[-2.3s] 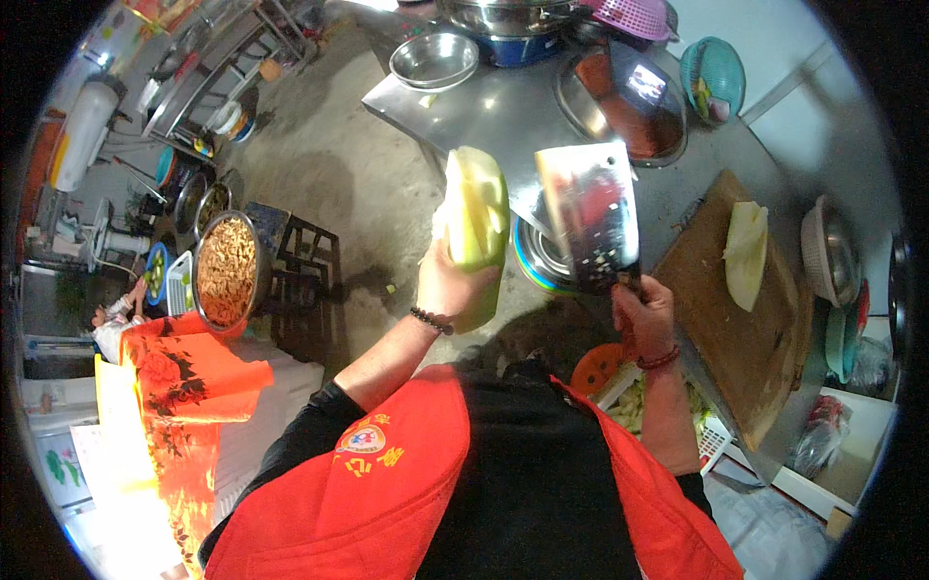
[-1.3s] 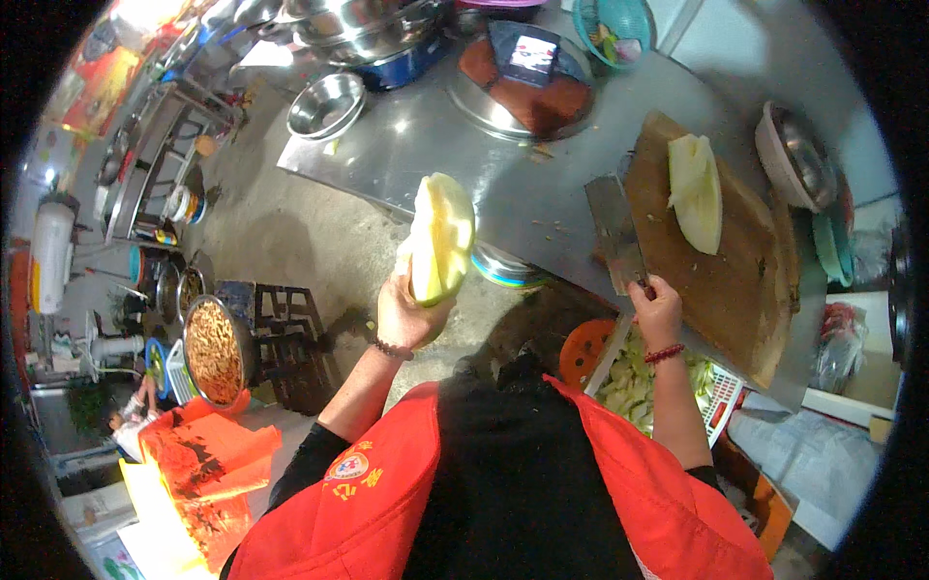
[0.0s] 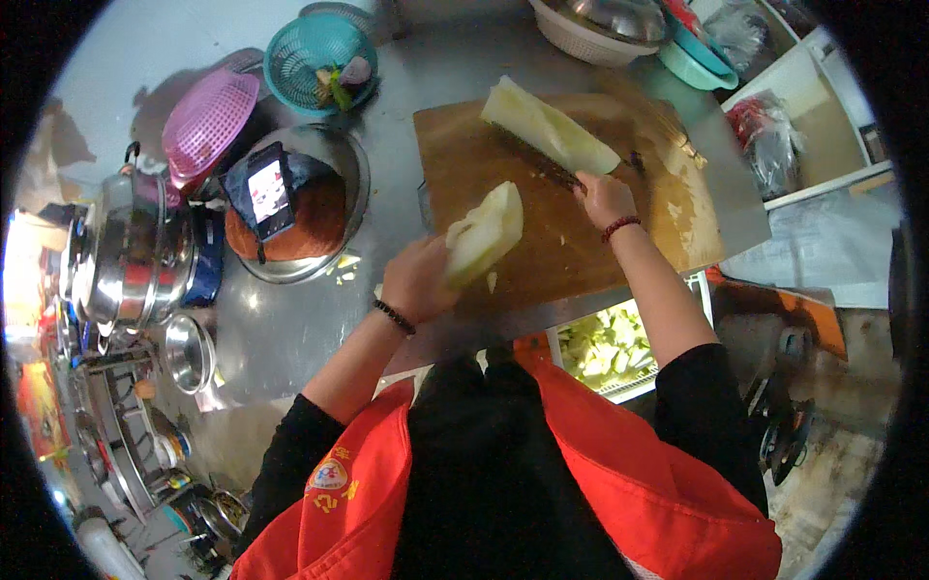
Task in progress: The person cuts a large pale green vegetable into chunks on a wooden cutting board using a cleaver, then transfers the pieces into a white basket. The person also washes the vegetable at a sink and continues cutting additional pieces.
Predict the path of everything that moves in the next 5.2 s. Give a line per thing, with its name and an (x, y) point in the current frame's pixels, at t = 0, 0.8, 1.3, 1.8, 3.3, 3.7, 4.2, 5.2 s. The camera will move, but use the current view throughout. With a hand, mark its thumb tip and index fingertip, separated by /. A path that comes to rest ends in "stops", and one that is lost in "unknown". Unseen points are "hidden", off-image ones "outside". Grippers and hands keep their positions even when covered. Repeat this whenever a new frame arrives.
steel cleaver: (549, 168) (560, 132) (544, 188) (553, 202) (555, 191) (548, 189) (538, 202) (531, 195)
long peeled winter melon piece: (476, 241) (519, 205) (516, 223) (517, 238) (514, 232) (514, 232) (510, 232) (505, 241)
left hand: (458, 281)/(449, 252) (487, 249)/(491, 200) (492, 264)/(502, 217) (492, 266)/(514, 230) (484, 286)/(477, 228) (493, 285)/(479, 229) (498, 284)/(480, 229) (501, 283)/(478, 232)
right hand: (574, 189)/(582, 184) (605, 206)/(611, 209) (589, 236)/(592, 238) (585, 246)/(593, 250) (588, 243)/(591, 249) (583, 244)/(590, 249) (573, 246)/(581, 250) (575, 245)/(586, 249)

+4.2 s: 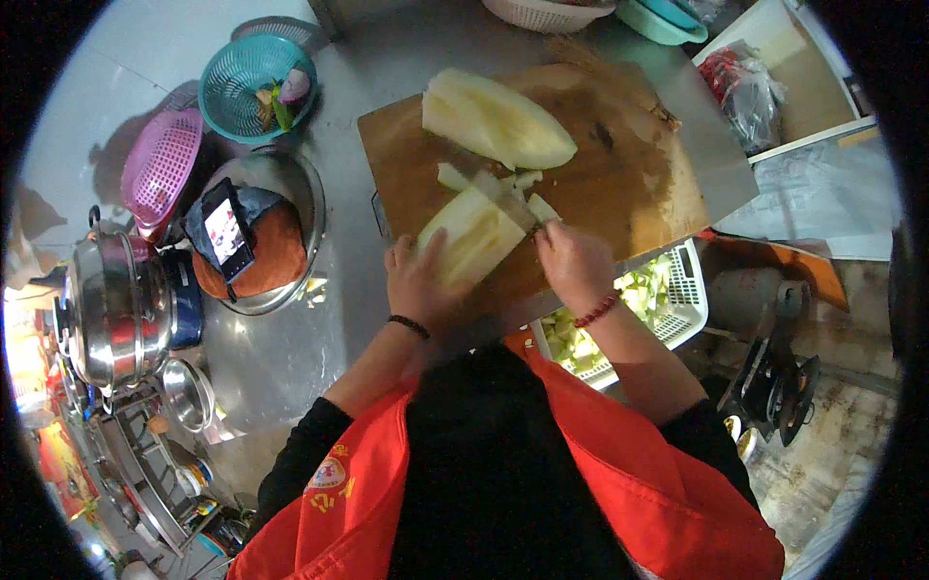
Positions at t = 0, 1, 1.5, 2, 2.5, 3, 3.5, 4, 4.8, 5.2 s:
steel cleaver: (496, 196) (487, 190) (488, 186) (482, 194) (483, 200) (467, 209) (542, 162) (581, 188) (582, 209) (565, 224)
long peeled winter melon piece: (467, 236) (463, 246) (461, 247) (460, 250) (458, 251) (459, 252) (456, 259) (382, 215) (342, 210) (342, 210)
left hand: (468, 285)/(441, 232) (471, 284)/(439, 236) (469, 285)/(440, 235) (471, 282)/(438, 235) (470, 280)/(437, 238) (470, 278)/(435, 238) (467, 287)/(432, 223) (401, 229)/(338, 200) (500, 207)/(509, 168) (461, 217)/(463, 185)
right hand: (539, 239)/(549, 241) (541, 238)/(554, 240) (541, 237)/(553, 240) (530, 237)/(543, 241) (528, 240)/(541, 242) (512, 246)/(523, 248) (563, 223)/(578, 239) (587, 249)/(594, 262) (590, 267)/(592, 278) (577, 282)/(581, 292)

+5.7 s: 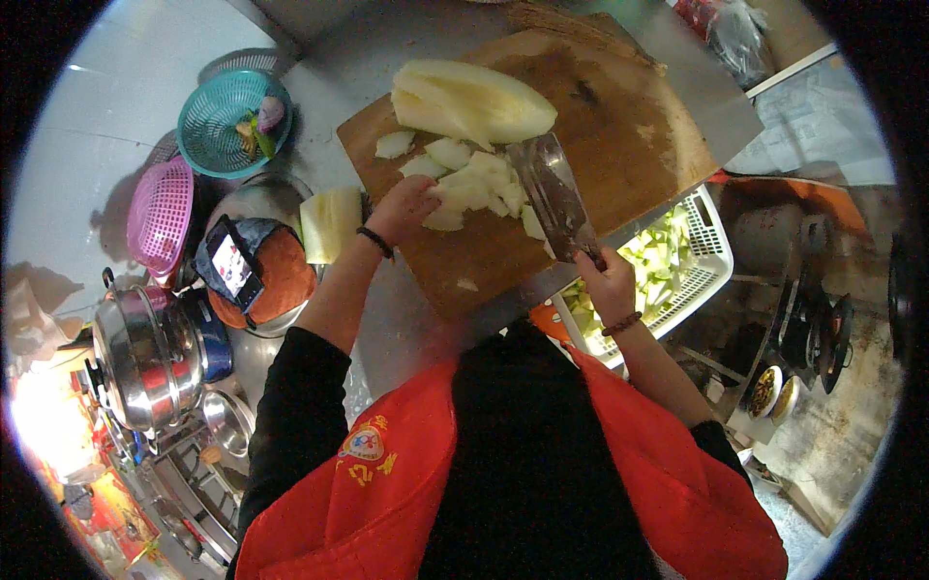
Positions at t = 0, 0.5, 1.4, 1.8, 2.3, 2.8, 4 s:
steel cleaver: (553, 197) (549, 204) (551, 201) (580, 157) (560, 211) (514, 226) (461, 210)
bunch of winter melon slices: (462, 196) (457, 212) (483, 194) (493, 195) (499, 199) (470, 223) (450, 228)
left hand: (436, 207)/(433, 194) (440, 232)/(431, 197) (470, 207)/(460, 173) (472, 209)/(472, 178) (487, 215)/(479, 179) (469, 243)/(441, 200) (465, 247)/(437, 214)
right hand: (578, 255)/(583, 262) (575, 263)/(582, 268) (582, 253)/(589, 256) (597, 217)/(600, 227) (586, 271)/(593, 276) (549, 275)/(551, 256) (506, 258)/(516, 248)

